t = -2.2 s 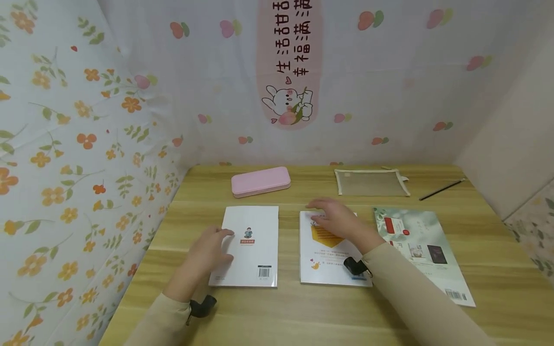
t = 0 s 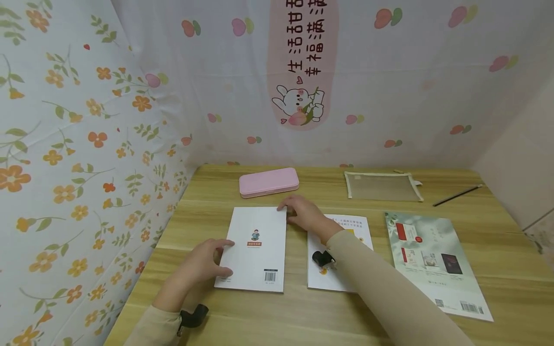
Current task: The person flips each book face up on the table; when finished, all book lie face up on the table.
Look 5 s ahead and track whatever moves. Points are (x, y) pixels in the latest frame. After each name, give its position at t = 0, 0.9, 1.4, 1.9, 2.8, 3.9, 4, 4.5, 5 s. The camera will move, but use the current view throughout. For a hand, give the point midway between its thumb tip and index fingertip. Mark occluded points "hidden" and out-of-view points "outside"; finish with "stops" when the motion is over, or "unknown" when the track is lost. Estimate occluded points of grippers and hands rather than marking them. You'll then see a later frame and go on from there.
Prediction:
paperback with flower-field cover and white back: (255, 247) (250, 243) (250, 232) (247, 221) (242, 207) (251, 234) (251, 234) (252, 244) (252, 245)
left hand: (234, 260) (227, 270) (215, 255) (206, 239) (197, 224) (214, 245) (215, 246) (220, 259) (219, 256)
right hand: (285, 216) (288, 214) (294, 213) (293, 209) (294, 194) (285, 214) (283, 215) (282, 219) (285, 227)

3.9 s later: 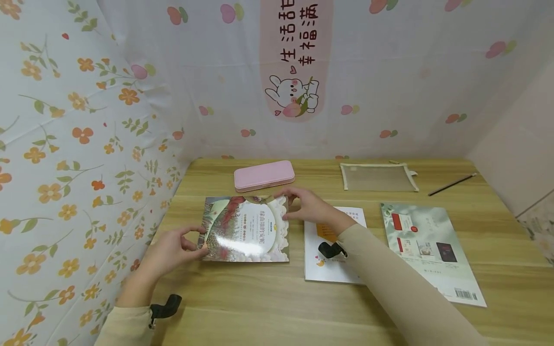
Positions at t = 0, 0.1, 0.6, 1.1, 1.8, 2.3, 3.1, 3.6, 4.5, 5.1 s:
paperback with flower-field cover and white back: (247, 229) (247, 229) (248, 239) stops
left hand: (209, 241) (210, 243) (216, 255) (215, 252) (219, 222) (219, 224) (218, 232) (220, 240) (221, 249) (220, 256)
right hand: (280, 208) (279, 209) (278, 213) (281, 221) (289, 249) (289, 252) (291, 237) (291, 224) (284, 215) (282, 213)

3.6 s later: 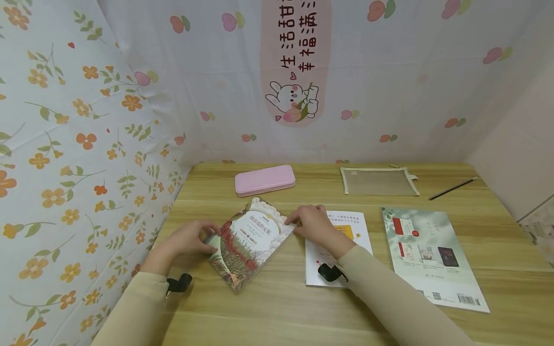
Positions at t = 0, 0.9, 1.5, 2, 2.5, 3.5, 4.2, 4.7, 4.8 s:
left hand: (220, 245) (221, 253) (221, 260) (242, 237) (273, 243) (311, 268) (313, 276) stops
right hand: (292, 228) (285, 219) (283, 217) (310, 217) (345, 213) (364, 219) (365, 220) (370, 220) (370, 220)

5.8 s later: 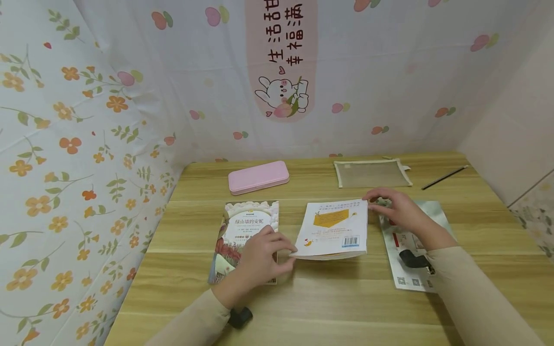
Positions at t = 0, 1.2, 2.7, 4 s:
white book with orange bear cover: (333, 229) (329, 209) (328, 241) (327, 242)
left hand: (298, 256) (289, 239) (304, 276) (290, 237)
right hand: (370, 204) (375, 188) (350, 211) (359, 246)

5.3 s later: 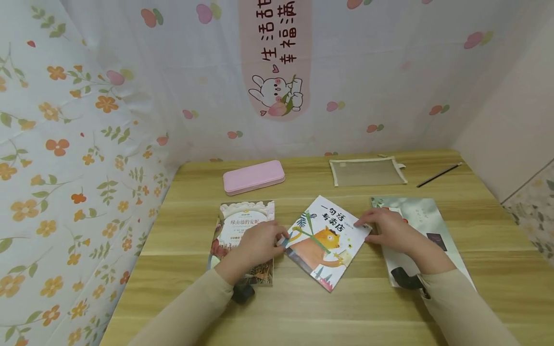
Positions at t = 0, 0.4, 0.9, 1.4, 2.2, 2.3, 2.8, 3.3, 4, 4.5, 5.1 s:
left hand: (289, 244) (292, 256) (298, 265) (301, 262) (346, 256) (353, 258) (376, 269) (394, 278) (390, 276) (390, 278) (386, 274)
right hand: (363, 235) (360, 223) (352, 213) (360, 215) (409, 214) (414, 213) (439, 212) (439, 212) (442, 211) (444, 212) (451, 212)

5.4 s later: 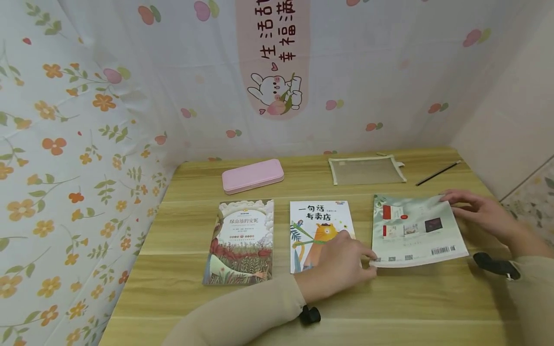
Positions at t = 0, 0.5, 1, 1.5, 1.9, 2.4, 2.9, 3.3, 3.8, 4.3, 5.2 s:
magazine with white front and pale green back: (415, 230) (413, 219) (411, 204) (406, 204) (409, 207) (411, 226) (415, 236) stops
left hand: (379, 266) (378, 253) (373, 237) (371, 234) (373, 237) (378, 254) (387, 274) (382, 270) (360, 232) (368, 231) (368, 229)
right hand: (451, 206) (454, 192) (455, 181) (447, 176) (447, 178) (441, 197) (433, 204) (431, 209) (449, 223) (456, 240) (463, 247)

